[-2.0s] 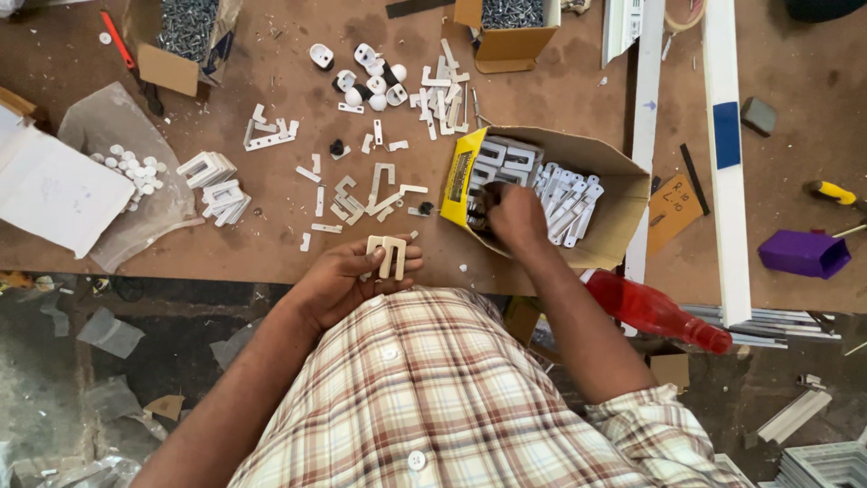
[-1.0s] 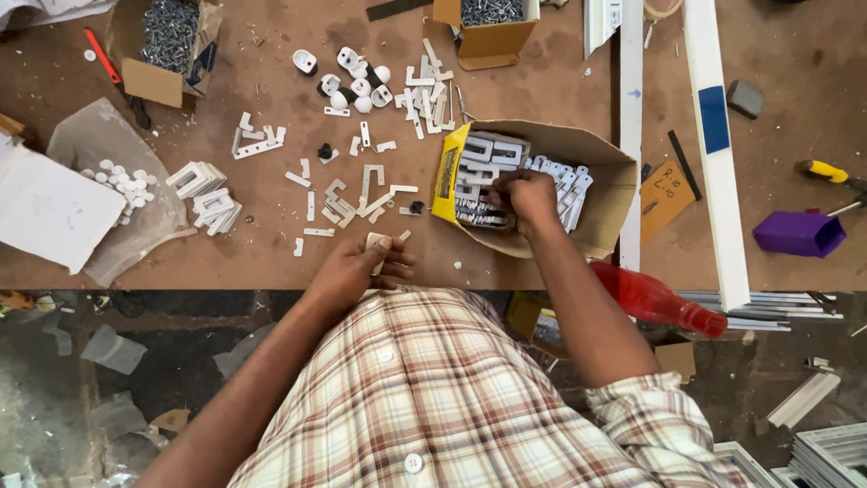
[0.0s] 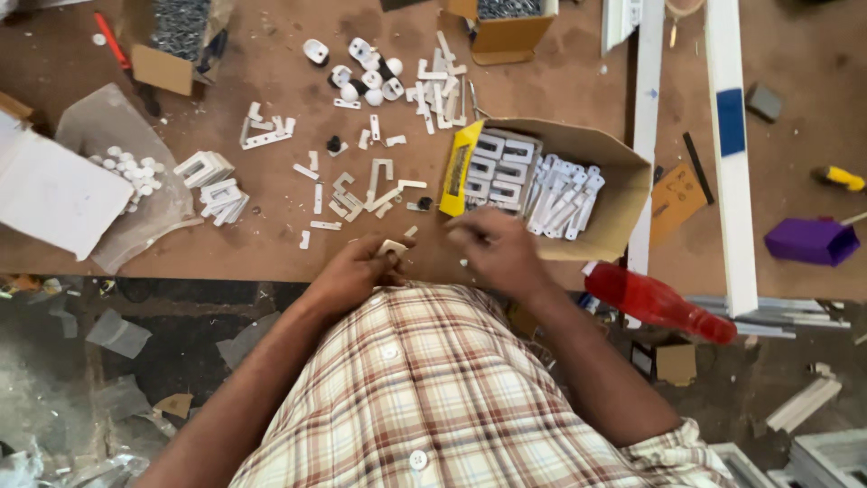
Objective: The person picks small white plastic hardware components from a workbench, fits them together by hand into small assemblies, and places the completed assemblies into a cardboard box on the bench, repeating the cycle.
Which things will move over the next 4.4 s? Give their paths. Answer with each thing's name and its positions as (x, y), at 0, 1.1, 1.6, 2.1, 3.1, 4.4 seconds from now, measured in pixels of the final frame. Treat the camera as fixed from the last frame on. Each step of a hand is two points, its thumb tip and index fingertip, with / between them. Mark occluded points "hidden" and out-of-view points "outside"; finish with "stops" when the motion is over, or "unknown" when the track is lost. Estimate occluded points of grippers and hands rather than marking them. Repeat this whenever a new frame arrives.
white U-shaped plastic plate: (392, 251) (528, 179) (520, 150) (521, 149) hidden hidden
left hand: (398, 256)/(412, 244) (404, 257)/(408, 243) (406, 261)/(409, 247) (406, 263)/(407, 249) (314, 261)/(311, 252) (219, 253)/(220, 237)
right hand: (458, 233)/(455, 220) (533, 178)/(540, 178) (524, 186)/(519, 160) (523, 187)/(519, 160) (501, 184)/(502, 174) (323, 228)/(331, 215)

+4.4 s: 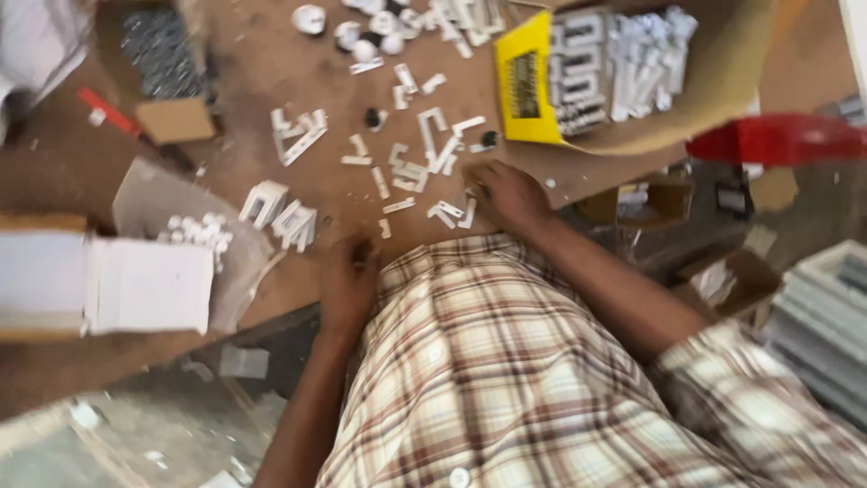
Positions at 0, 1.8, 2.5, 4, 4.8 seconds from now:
small bunch of white slotted plastic plates: (291, 220) (291, 220) (291, 220) (326, 213) (532, 207)
left hand: (377, 253)/(368, 238) (443, 187)/(429, 186) (430, 269)/(418, 255) (337, 220)/(335, 205) (555, 231)/(543, 188)
right hand: (469, 185)/(467, 168) (591, 206)/(583, 195) (597, 212)/(593, 206) (606, 235)/(604, 221) (580, 208)/(563, 187)

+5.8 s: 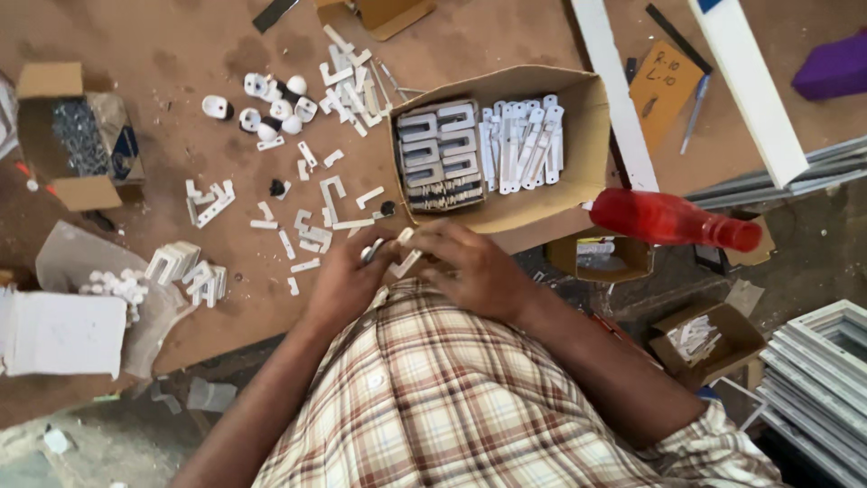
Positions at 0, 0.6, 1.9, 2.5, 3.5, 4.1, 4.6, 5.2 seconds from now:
small bunch of white slotted plastic plates: (373, 252) (373, 229) (317, 239) (321, 249) (339, 267) (364, 269) (382, 249) (454, 196)
white slotted plastic plate: (408, 252) (413, 202) (406, 147) hidden hidden hidden hidden hidden
left hand: (396, 243)/(399, 241) (402, 225)/(398, 224) (338, 224)/(333, 220) (342, 238)/(338, 232) (348, 273)/(356, 261) (374, 279)/(368, 257) (374, 257)/(368, 241) (453, 221)/(444, 202)
right hand: (426, 277)/(413, 238) (409, 233)/(422, 204) (418, 167)/(416, 161) (420, 163)/(425, 159) (359, 275)/(351, 256) (384, 282)/(386, 256) (392, 265)/(385, 255) (487, 228)/(480, 222)

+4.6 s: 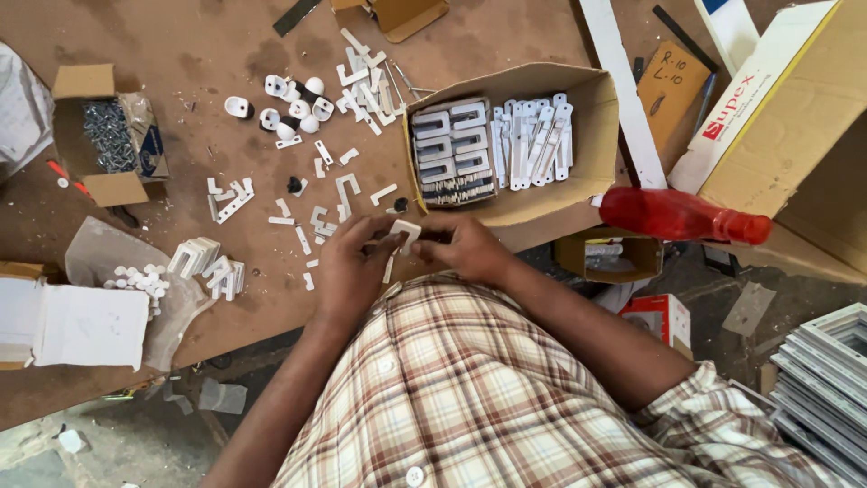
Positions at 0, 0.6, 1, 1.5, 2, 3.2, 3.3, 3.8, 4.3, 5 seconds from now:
small bunch of white slotted plastic plates: (404, 235) (474, 183) (477, 137) (489, 134) (487, 133) hidden hidden hidden hidden hidden
thin stack of white slotted plastic plates: hidden hidden hidden hidden hidden hidden hidden (201, 280) (195, 283) (264, 247)
left hand: (397, 240)/(392, 224) (473, 206)/(464, 188) (482, 162)/(483, 154) (485, 166)/(490, 162) (487, 172)/(493, 159) (442, 220)/(458, 202) (392, 237)/(403, 221) (210, 294)/(184, 283) (192, 290)/(185, 281) (267, 261)/(254, 242)
right hand: (413, 249)/(406, 240) (505, 213)/(497, 208) (570, 228)/(563, 226) (581, 226)/(575, 222) (576, 231)/(570, 227) (564, 220)/(562, 217) (560, 218)/(558, 215) (526, 231)/(527, 227) (498, 264)/(499, 260) (503, 259)/(501, 254)

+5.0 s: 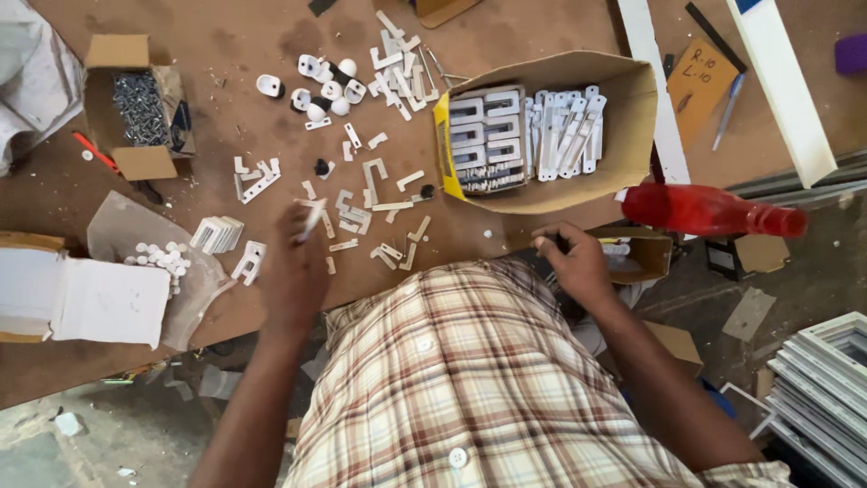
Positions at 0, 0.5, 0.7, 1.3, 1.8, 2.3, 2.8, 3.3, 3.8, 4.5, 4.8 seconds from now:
thin stack of white slotted plastic plates: (313, 218) (502, 109) (509, 101) (521, 110) (521, 112) hidden hidden hidden hidden hidden hidden
thick stack of white U-shaped plastic plates: (249, 262) (249, 262) (249, 262) (249, 262) (249, 262) (249, 262) (269, 249) (263, 248) (391, 230) (434, 230) (419, 245)
white U-shaped plastic plate: hidden hidden hidden hidden hidden hidden hidden hidden hidden (526, 187) (507, 142)
left hand: (316, 232)/(303, 212) (510, 151)/(520, 130) (519, 136)/(528, 126) (526, 143)/(533, 139) (519, 140)/(535, 127) (382, 224)/(375, 211) (271, 264)/(245, 246) (264, 264)/(243, 257) (395, 259)/(378, 236) (454, 239)/(437, 229) (430, 257)/(416, 248)
right hand: (539, 241)/(537, 237) (598, 218)/(598, 213) (613, 214)/(610, 207) (624, 207)/(621, 201) (614, 215)/(613, 207) (609, 204)/(609, 199) (559, 244)/(562, 235) (524, 298)/(525, 288) (494, 245)/(485, 224) (537, 194)/(530, 165) (515, 152)/(515, 123)

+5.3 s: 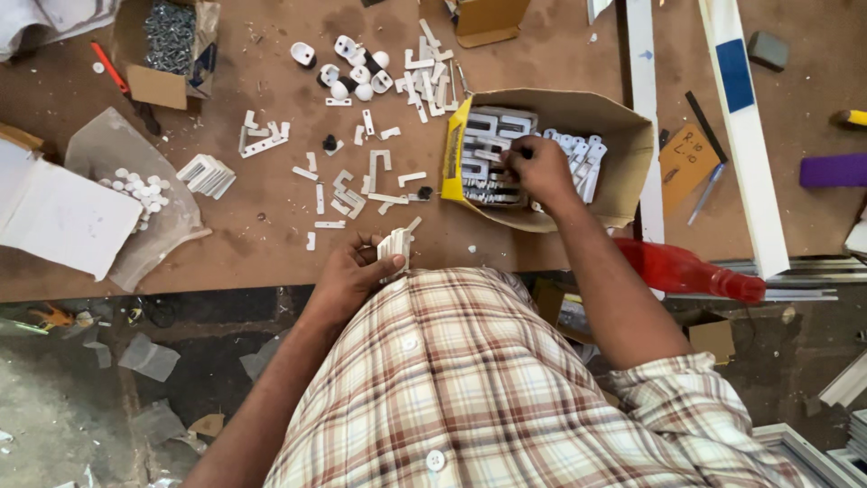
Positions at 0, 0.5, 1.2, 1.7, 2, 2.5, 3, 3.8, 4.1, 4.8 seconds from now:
thick stack of white U-shaped plastic plates: (393, 251) (389, 254) (393, 251) (407, 248) (420, 257) (415, 253) (414, 250) stops
white U-shaped plastic plate: hidden hidden hidden hidden (432, 254) (448, 273) (488, 140) (486, 152) hidden hidden
left hand: (396, 259)/(388, 245) (393, 264)/(383, 250) (397, 260)/(387, 245) (410, 264)/(399, 245) (425, 272)/(416, 255) (420, 267)/(411, 249) (418, 260)/(410, 244) stops
right hand: (503, 154)/(502, 156) (481, 174)/(487, 157) (477, 171)/(474, 159) (444, 237)/(441, 220) (444, 256)/(436, 234) (465, 275)/(463, 258) (505, 155)/(509, 140) (494, 160)/(494, 148) (489, 165)/(493, 160) (482, 165)/(485, 162)

